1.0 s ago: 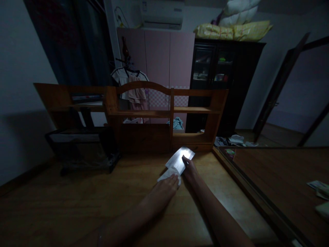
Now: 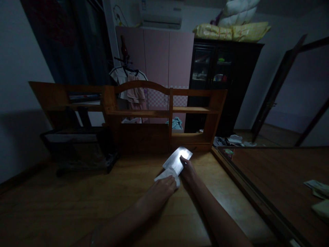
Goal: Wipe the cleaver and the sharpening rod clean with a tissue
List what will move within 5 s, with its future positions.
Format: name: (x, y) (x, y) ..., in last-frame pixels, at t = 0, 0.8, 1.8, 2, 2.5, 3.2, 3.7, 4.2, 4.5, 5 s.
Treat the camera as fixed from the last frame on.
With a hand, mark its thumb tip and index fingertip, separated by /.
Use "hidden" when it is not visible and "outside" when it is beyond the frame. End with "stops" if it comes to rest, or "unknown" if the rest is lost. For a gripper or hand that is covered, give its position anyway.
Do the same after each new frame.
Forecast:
white tissue: (168, 176) (157, 194) (164, 195) (170, 188) (176, 178) (168, 189) (159, 201) (174, 183) (172, 184) (163, 196)
left hand: (171, 190)/(179, 185) (154, 213)/(170, 207) (155, 203)/(170, 195) (162, 195)/(175, 187) (176, 184)/(182, 180) (159, 200)/(172, 191) (151, 209)/(165, 201) (174, 189)/(179, 180) (168, 192)/(177, 182) (157, 209)/(167, 197)

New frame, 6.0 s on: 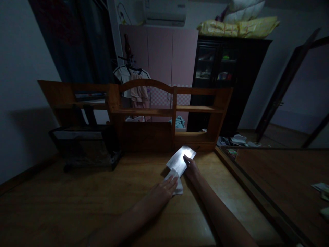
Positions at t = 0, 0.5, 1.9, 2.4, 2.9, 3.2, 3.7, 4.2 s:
white tissue: (176, 182) (168, 190) (178, 174) (181, 178) (182, 179) (181, 178) (182, 180) (184, 182)
left hand: (169, 190)/(181, 183) (157, 201)/(173, 194) (183, 185)/(181, 185) (184, 185)/(180, 182) (184, 185)/(183, 179) (181, 181)/(182, 177) (184, 182)/(183, 179) (182, 180)/(184, 181)

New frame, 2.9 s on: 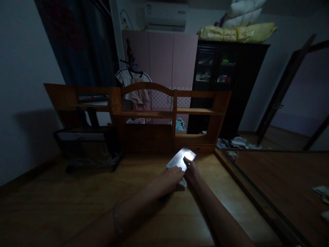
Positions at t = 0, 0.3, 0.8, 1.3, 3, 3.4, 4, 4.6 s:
white tissue: (181, 180) (181, 180) (181, 181) (184, 183) (182, 183) (187, 186) (181, 187) (179, 187)
left hand: (183, 187)/(182, 180) (181, 182)/(182, 178) (183, 183)/(182, 180) (182, 182)/(184, 182) (179, 183)/(182, 180) (183, 187)/(187, 185) (175, 191)/(183, 182) (168, 197)/(183, 182)

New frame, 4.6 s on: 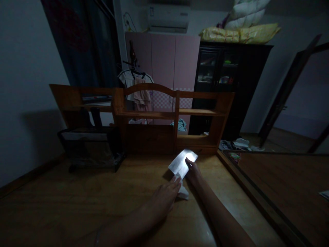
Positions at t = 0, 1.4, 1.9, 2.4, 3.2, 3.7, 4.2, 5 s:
white tissue: (181, 189) (168, 201) (180, 175) (182, 186) (177, 192) (183, 181) (183, 184) (170, 198)
left hand: (171, 199)/(185, 183) (157, 211)/(171, 198) (175, 182)/(182, 172) (171, 193)/(184, 184) (171, 207)/(179, 189) (176, 193)/(185, 178) (171, 196)/(184, 180) (164, 203)/(172, 193)

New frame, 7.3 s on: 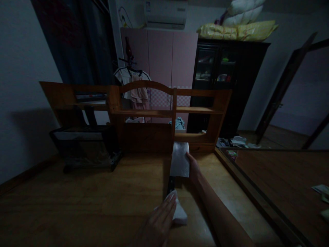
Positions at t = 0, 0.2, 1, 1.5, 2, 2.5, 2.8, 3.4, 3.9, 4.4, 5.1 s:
white tissue: (177, 209) (178, 209) (176, 179) (175, 175) (176, 174) (176, 173) (175, 174) (176, 174) (171, 189) (167, 203) (169, 153)
left hand: (162, 219)/(179, 204) (162, 219)/(180, 204) (164, 192)/(177, 175) (172, 184)/(177, 174) (175, 182)/(176, 179) (174, 183)/(177, 172) (173, 185)/(177, 174) (170, 184)/(176, 175) (156, 207)/(173, 186) (156, 212)/(169, 197) (165, 162)/(170, 153)

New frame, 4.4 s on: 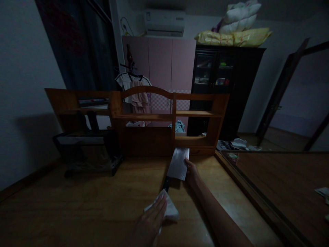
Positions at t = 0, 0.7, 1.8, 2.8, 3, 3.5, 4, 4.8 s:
white tissue: (168, 207) (169, 156) (173, 183) (174, 179) (174, 179) (176, 176) (175, 176) (170, 194)
left hand: (157, 216)/(170, 201) (166, 165)/(171, 156) (164, 194)/(177, 178) (167, 192)/(175, 177) (167, 190)/(175, 176) (171, 186)/(178, 175) (172, 185)/(178, 177) (156, 216)/(172, 194)

